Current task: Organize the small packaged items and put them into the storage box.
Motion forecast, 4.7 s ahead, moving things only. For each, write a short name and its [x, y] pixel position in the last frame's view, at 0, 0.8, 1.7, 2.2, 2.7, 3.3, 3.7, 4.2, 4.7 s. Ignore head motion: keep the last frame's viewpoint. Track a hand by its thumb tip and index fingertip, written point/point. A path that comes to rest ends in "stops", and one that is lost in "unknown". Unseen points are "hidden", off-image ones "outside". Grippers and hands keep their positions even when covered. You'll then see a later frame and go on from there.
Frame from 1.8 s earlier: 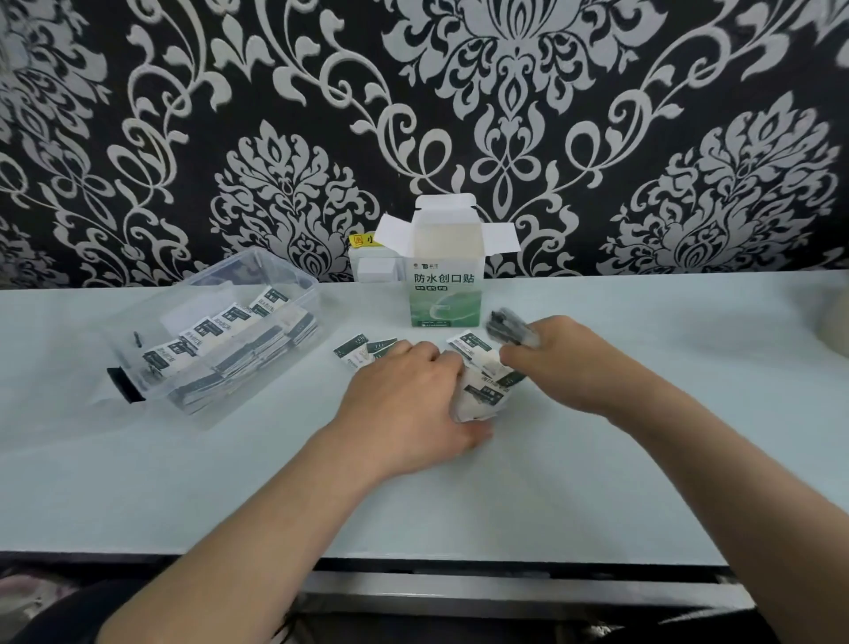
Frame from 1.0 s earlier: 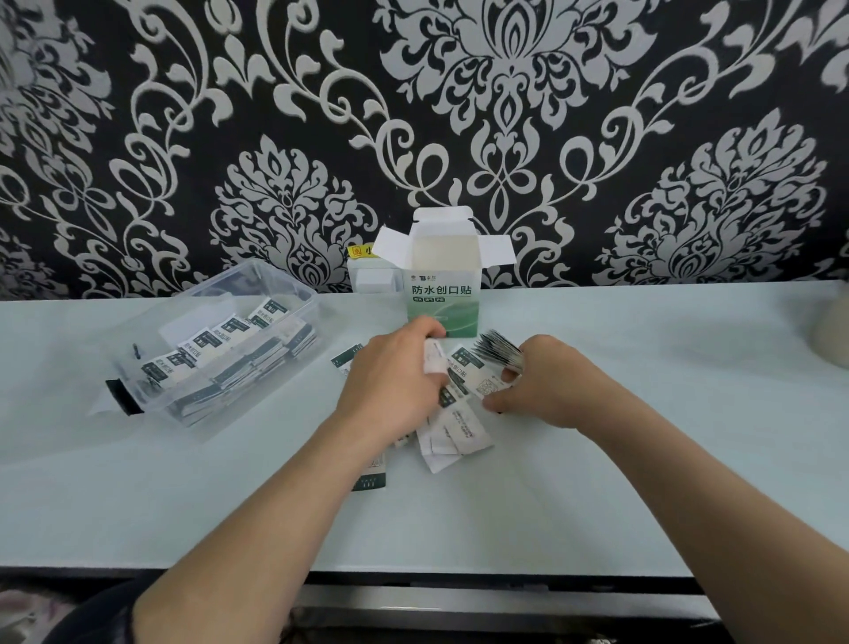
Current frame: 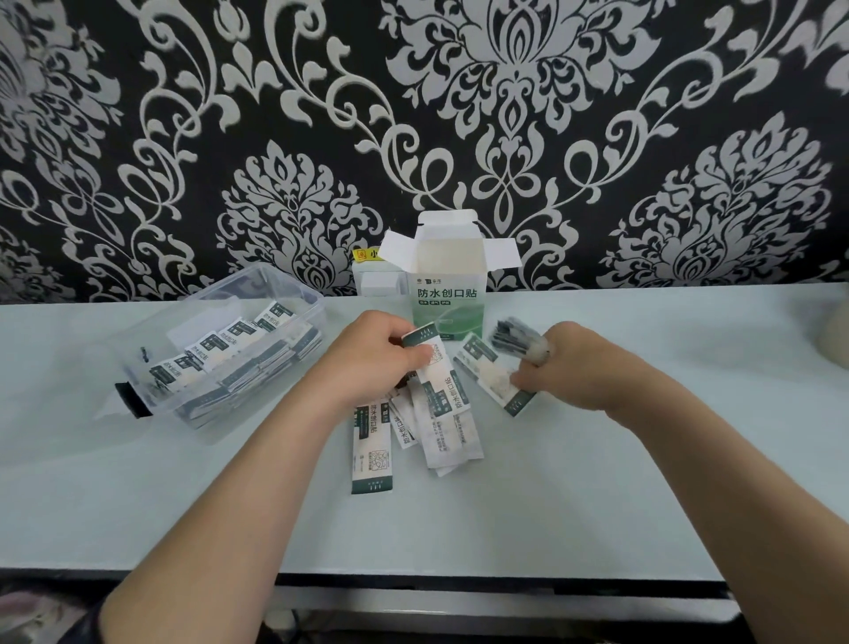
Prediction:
stack of wrapped bandages: [520, 341] [488, 314] [446, 359] [444, 362] [441, 357] [408, 355] [429, 355] [433, 338] [464, 337]
left hand: [429, 349]/[431, 361] [422, 329]/[431, 330] [425, 299]/[419, 339] [428, 319]/[426, 349] [447, 312]/[438, 339] [407, 316]/[413, 347] [470, 399]/[455, 281] [470, 382]/[458, 299] [465, 424]/[430, 361]
right hand: [512, 374]/[532, 374] [454, 323]/[465, 354] [431, 315]/[418, 340] [434, 329]/[417, 353] [435, 339]/[437, 350] [395, 386]/[439, 383] [411, 331]/[401, 362] [415, 336]/[400, 352] [456, 372]/[489, 378]

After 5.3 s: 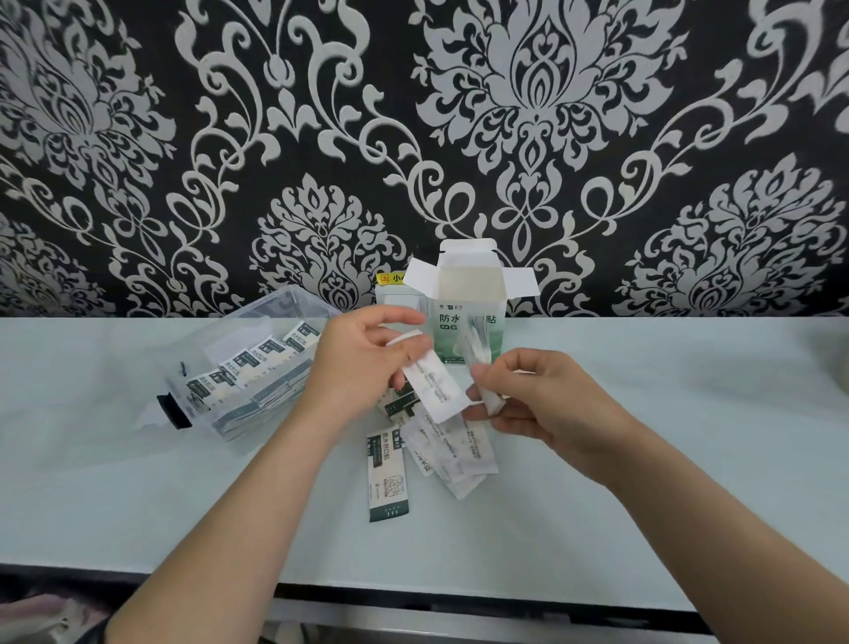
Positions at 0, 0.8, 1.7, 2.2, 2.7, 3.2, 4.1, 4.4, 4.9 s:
stack of wrapped bandages: [480, 364] [461, 379] [386, 383] [335, 366] [331, 350] [298, 337] [294, 288] [285, 317] [293, 346]
white bandage packet: [431, 376] [451, 373] hidden hidden hidden hidden hidden hidden hidden
left hand: [427, 342]/[424, 320] [434, 342]/[452, 310] [387, 316]/[381, 364] [302, 312]/[289, 349] [321, 317]/[304, 315] [276, 309]/[269, 308] [218, 292]/[233, 281] [250, 358]/[281, 345] [230, 372]/[296, 355]
right hand: [467, 369]/[480, 380] [449, 370]/[428, 375] [367, 380]/[353, 396] [287, 378]/[323, 378] [304, 325]/[282, 358] [261, 361]/[283, 324] [285, 300]/[302, 293] [269, 326]/[281, 301] [287, 327]/[287, 326]

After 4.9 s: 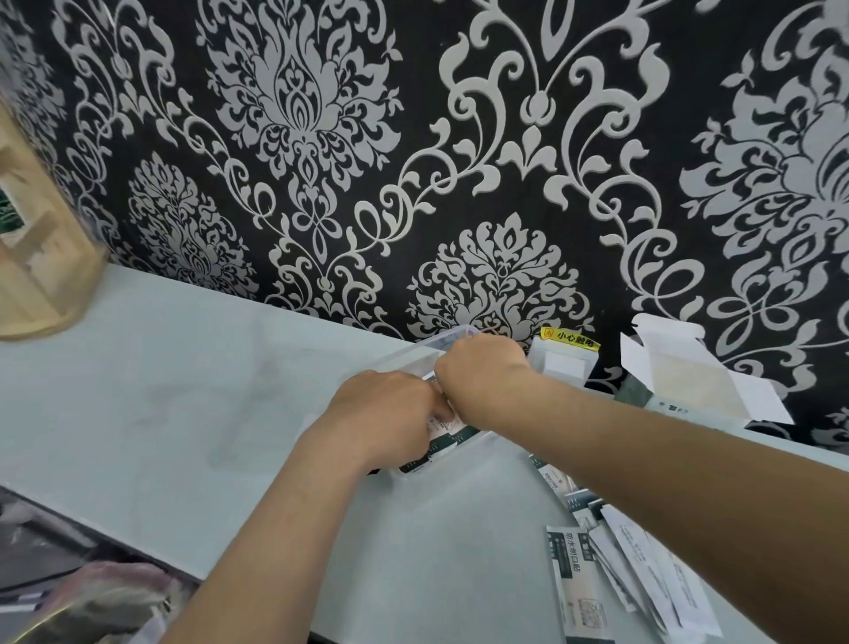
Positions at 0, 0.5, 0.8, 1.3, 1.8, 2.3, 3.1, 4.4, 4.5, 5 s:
stack of wrapped bandages: [444, 385] [445, 388] [466, 381] [476, 385] stops
bunch of green and white bandage packets: hidden hidden hidden hidden [690, 554] [694, 511] [714, 493] [731, 499] [730, 494] [739, 516]
green and white bandage packet: hidden hidden hidden hidden hidden [646, 530] [632, 459] [651, 501] [658, 495] [670, 492]
white bandage packets: hidden hidden hidden hidden hidden hidden [677, 520] [713, 527] stops
left hand: [407, 413]/[467, 406] [407, 417]/[469, 402] [415, 404]/[462, 385] outside/[608, 514] [634, 541]/[622, 469] [646, 524]/[638, 471] [614, 413]/[609, 422] [663, 472]/[685, 454] [663, 453]/[688, 445] [677, 459]/[679, 434]
right hand: [465, 375]/[455, 368] [463, 391]/[459, 379] [468, 364]/[478, 362] [646, 586]/[653, 512] [681, 541]/[660, 527] [697, 506]/[692, 510] [723, 492]/[710, 506] [736, 503]/[698, 502] [731, 497]/[692, 488] [707, 484]/[678, 499]

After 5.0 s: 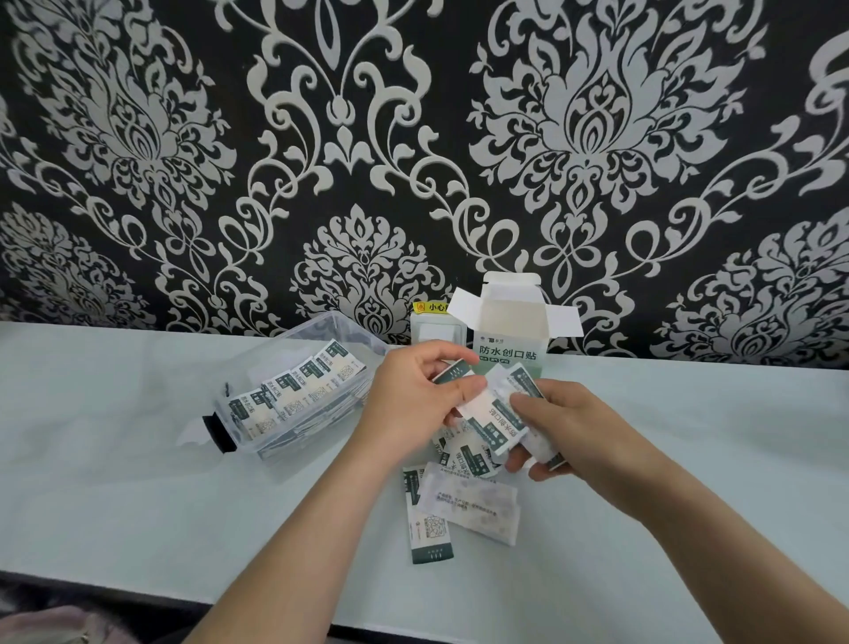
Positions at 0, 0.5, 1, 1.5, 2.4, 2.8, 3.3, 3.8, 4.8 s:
bunch of green and white bandage packets: [535, 416] [533, 422] [540, 424] [549, 389] [526, 419] [568, 391] [531, 419] [553, 407] [523, 419]
green and white bandage packet: [480, 409] [485, 415] [485, 421] [499, 430] [510, 424] hidden hidden hidden hidden
green and white bandage packet: hidden hidden hidden hidden hidden [468, 434] [471, 435] [467, 359] [515, 409]
left hand: [483, 381]/[481, 360] [485, 389]/[486, 371] [481, 394]/[491, 368] [492, 407]/[496, 380] [508, 400]/[512, 390] [479, 447]/[461, 386] [459, 422]/[459, 396] [444, 339]/[450, 337] [485, 382]/[501, 377]
right hand: [510, 396]/[492, 414] [510, 384]/[495, 430] [510, 398]/[483, 417] [547, 370]/[525, 392] [509, 394]/[483, 418] [554, 388]/[543, 414] [503, 439]/[528, 428] [533, 380]/[507, 407] [522, 358]/[473, 401]

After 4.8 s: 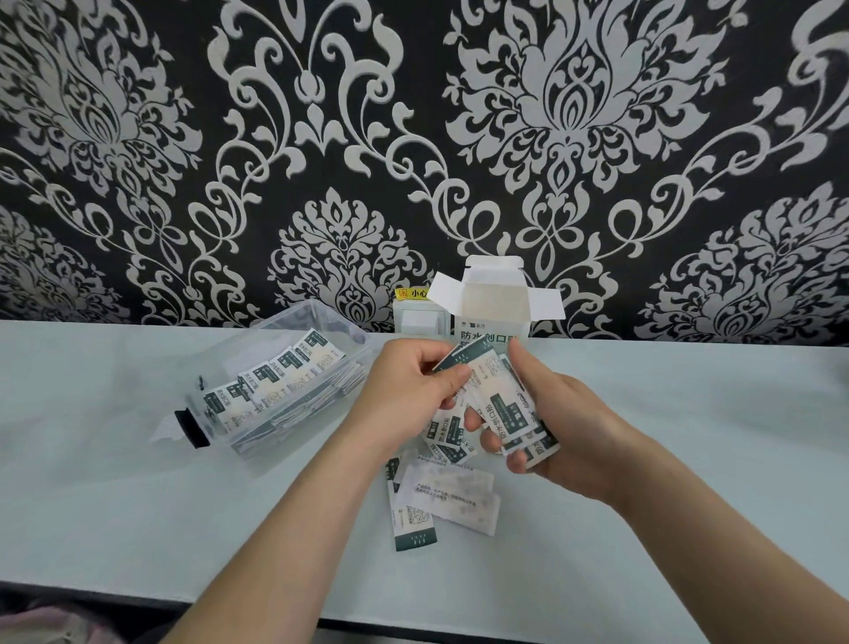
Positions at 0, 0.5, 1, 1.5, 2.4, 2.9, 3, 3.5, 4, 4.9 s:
bunch of green and white bandage packets: [504, 404] [543, 389] [519, 398] [490, 388] [615, 371] [561, 397] [554, 405] [560, 365] [544, 371] [510, 417]
green and white bandage packet: [450, 424] [457, 412] [437, 370] [413, 315] hidden hidden hidden hidden hidden hidden
white bandage packets: [498, 417] [498, 417] [498, 417] [501, 417] [506, 418] [509, 421] [514, 418] [512, 376] [477, 356] [494, 400]
left hand: [466, 368]/[482, 362] [479, 440]/[450, 387] [437, 394]/[435, 326] [424, 329]/[421, 296] [521, 433]/[505, 385] [532, 450]/[509, 385] [537, 450]/[511, 376] [521, 394]/[515, 311] [487, 359]/[472, 303] [493, 376]/[487, 376]
right hand: [501, 342]/[454, 387] [532, 395]/[527, 414] [495, 406]/[511, 413] [463, 395]/[454, 384] [575, 344]/[577, 352] [545, 407]/[567, 420] [540, 418]/[559, 432] [531, 374]/[549, 386] [506, 351]/[524, 372] [479, 360]/[452, 404]

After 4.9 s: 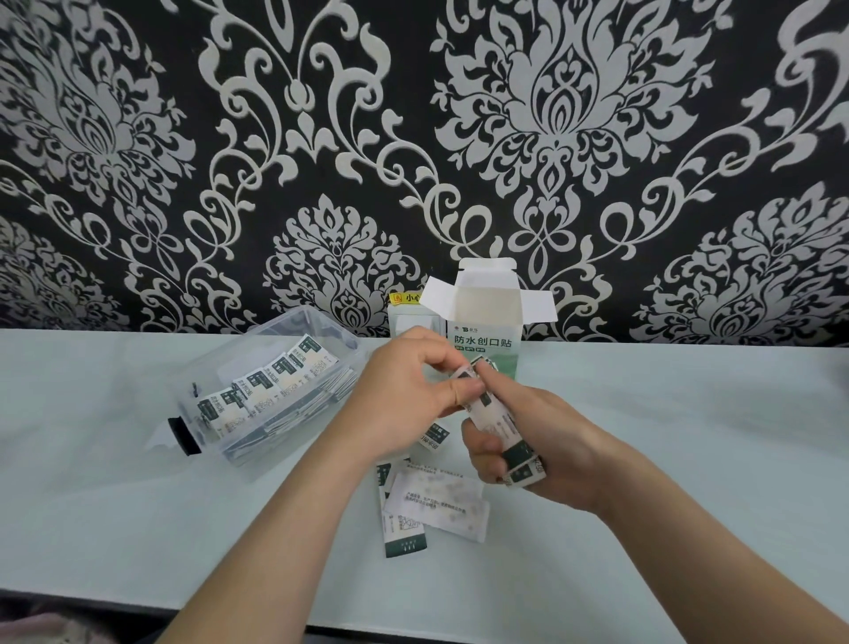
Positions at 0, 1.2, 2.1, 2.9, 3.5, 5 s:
bunch of green and white bandage packets: [499, 422] [483, 403] [452, 449] [444, 417] [241, 346] [302, 386]
left hand: [482, 381]/[476, 381] [472, 370]/[486, 361] [445, 364]/[422, 404] [485, 453]/[489, 390] [258, 376]/[222, 293] [303, 365]/[291, 395]
right hand: [467, 365]/[441, 410] [484, 382]/[467, 400] [426, 424]/[432, 442] [422, 408]/[407, 407] [233, 363]/[250, 346] [301, 398]/[312, 399]

